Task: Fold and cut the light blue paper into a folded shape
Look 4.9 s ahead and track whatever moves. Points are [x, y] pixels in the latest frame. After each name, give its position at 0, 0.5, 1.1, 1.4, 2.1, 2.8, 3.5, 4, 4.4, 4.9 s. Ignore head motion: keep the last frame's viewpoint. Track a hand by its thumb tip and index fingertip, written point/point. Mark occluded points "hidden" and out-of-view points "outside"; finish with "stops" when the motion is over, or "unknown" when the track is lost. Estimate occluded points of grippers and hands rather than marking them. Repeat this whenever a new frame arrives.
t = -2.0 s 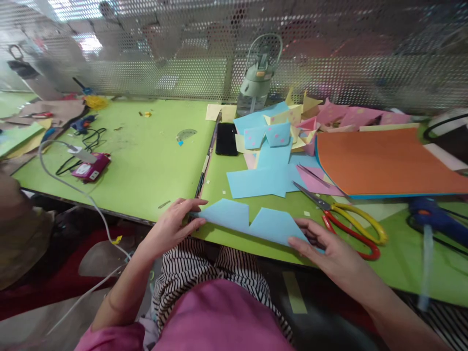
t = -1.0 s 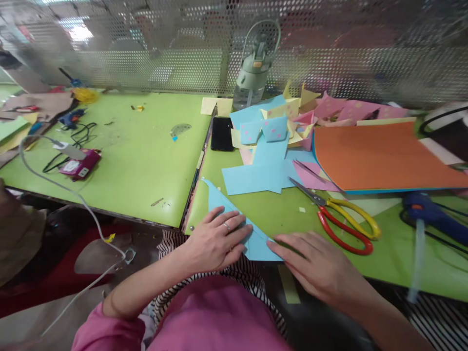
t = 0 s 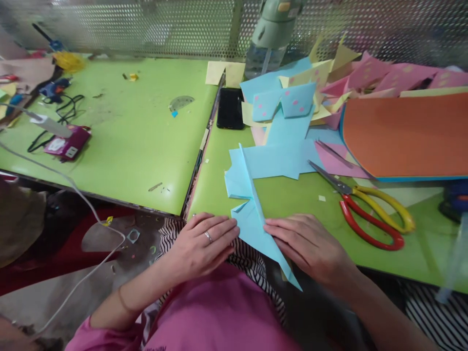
left hand: [231, 246]/[239, 231] [238, 239]/[245, 229] [237, 236]/[244, 229] [229, 236]/[238, 230] [237, 237]/[237, 232] [235, 239]/[242, 230] [241, 250]/[250, 233] [259, 267]/[260, 233] [217, 228]/[228, 218] [250, 254]/[258, 231]
right hand: [278, 237]/[265, 230] [282, 240]/[265, 229] [277, 239]/[262, 231] [278, 237]/[265, 234] [266, 230]/[275, 235] [265, 229]/[274, 235] [266, 226]/[267, 217] [266, 231]/[259, 216] stops

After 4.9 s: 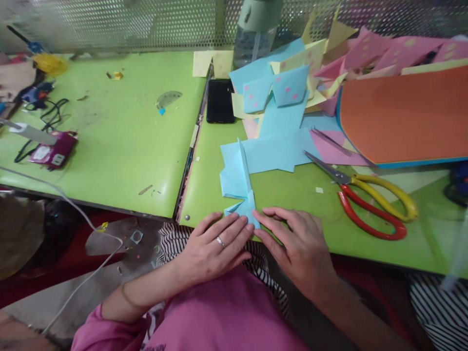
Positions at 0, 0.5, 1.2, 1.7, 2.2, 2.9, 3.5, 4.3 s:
left hand: [246, 251]/[253, 228] [251, 253]/[256, 228] [257, 261]/[256, 224] [222, 248]/[235, 242] [237, 253]/[239, 230] [244, 257]/[244, 231] [241, 256]/[242, 230] [237, 256]/[238, 231]
right hand: [259, 228]/[253, 211] [270, 242]/[258, 233] [266, 246]/[257, 234] [262, 245]/[255, 231] [261, 243]/[255, 230] [252, 240]/[249, 227] [255, 239]/[247, 226] [255, 241]/[241, 227]

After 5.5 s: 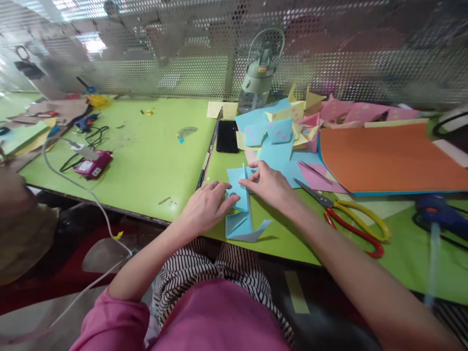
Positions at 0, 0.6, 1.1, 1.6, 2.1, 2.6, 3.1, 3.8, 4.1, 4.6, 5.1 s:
light blue folded paper glasses: [241, 207] [265, 189] [261, 182] [235, 160] [238, 188] [238, 193] [239, 194] [239, 195] [239, 195] [238, 194] [240, 220]
left hand: [236, 199]/[231, 192] [233, 193]/[243, 192] [234, 187]/[230, 191] [237, 185]/[237, 182] [221, 217]/[231, 209] [217, 221]/[230, 214] [218, 224]/[229, 219] [221, 235]/[233, 220] [220, 239]/[232, 220] [222, 237]/[232, 219] [231, 253]/[241, 246]
right hand: [239, 181]/[245, 168] [296, 153]/[292, 154] [294, 157]/[289, 152] [253, 206]/[251, 184] [260, 219]/[241, 211] [257, 224]/[244, 221] [248, 214]/[253, 218] [247, 213]/[254, 217] [247, 212]/[254, 215] [248, 218]/[246, 210] [249, 249]/[244, 242]

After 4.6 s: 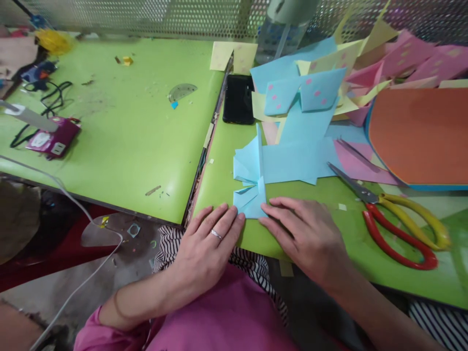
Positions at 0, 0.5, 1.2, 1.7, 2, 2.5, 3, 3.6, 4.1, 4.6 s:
light blue folded paper glasses: [253, 183] [254, 217] [293, 212] [288, 209] [286, 206] [284, 203] [286, 205] [284, 201] [279, 208] [279, 207]
left hand: [230, 237]/[244, 216] [241, 260]/[254, 252] [232, 193]/[243, 191] [229, 183]/[241, 201] [244, 194]/[246, 204] [248, 192]/[248, 205] [248, 195]/[248, 206] [243, 191]/[248, 201] [238, 185]/[236, 184] [238, 191]/[235, 183]
right hand: [264, 215]/[263, 204] [265, 255]/[259, 246] [241, 177]/[248, 178] [237, 185]/[243, 184] [237, 183]/[244, 185] [238, 178]/[243, 175] [240, 179]/[244, 178] [242, 178]/[250, 179] [238, 189]/[247, 194] [241, 188]/[246, 192]

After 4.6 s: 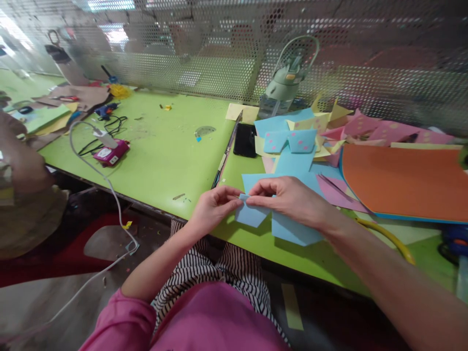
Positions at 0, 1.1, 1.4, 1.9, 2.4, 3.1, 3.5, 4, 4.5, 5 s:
light blue folded paper glasses: [271, 213] [273, 214] [271, 212] [259, 201] [258, 223] [293, 193] [285, 205] [260, 220] stops
left hand: [244, 201]/[242, 196] [249, 197]/[241, 202] [244, 195]/[239, 201] [247, 188]/[253, 182] [278, 187]/[277, 190] [282, 185]/[275, 186] [277, 187]/[269, 188] [242, 245]/[254, 242] [241, 252]/[247, 251] [248, 236]/[241, 238]
right hand: [246, 198]/[250, 203] [248, 201]/[251, 205] [254, 198]/[255, 203] [295, 201]/[295, 195] [312, 208]/[322, 194] [312, 207]/[316, 201] [306, 203]/[305, 197] [288, 254]/[270, 246] [269, 258]/[266, 253] [271, 253]/[270, 251]

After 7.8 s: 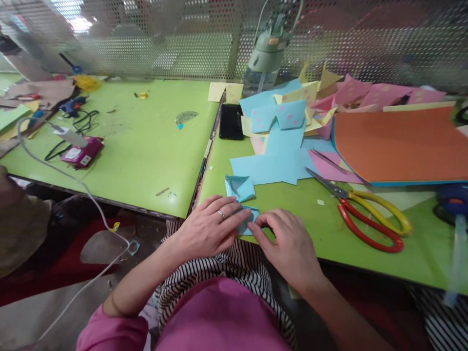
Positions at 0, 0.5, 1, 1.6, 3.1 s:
light blue folded paper glasses: [241, 201] [238, 203] [240, 210] [249, 208] [238, 204]
left hand: [238, 230]/[250, 212] [236, 234]/[237, 219] [232, 241]/[238, 229] [262, 177]/[246, 189] [270, 197]/[263, 196]
right hand: [252, 221]/[258, 228] [252, 228]/[252, 219] [255, 244]/[252, 235] [300, 183]/[278, 178] [264, 205]/[265, 208]

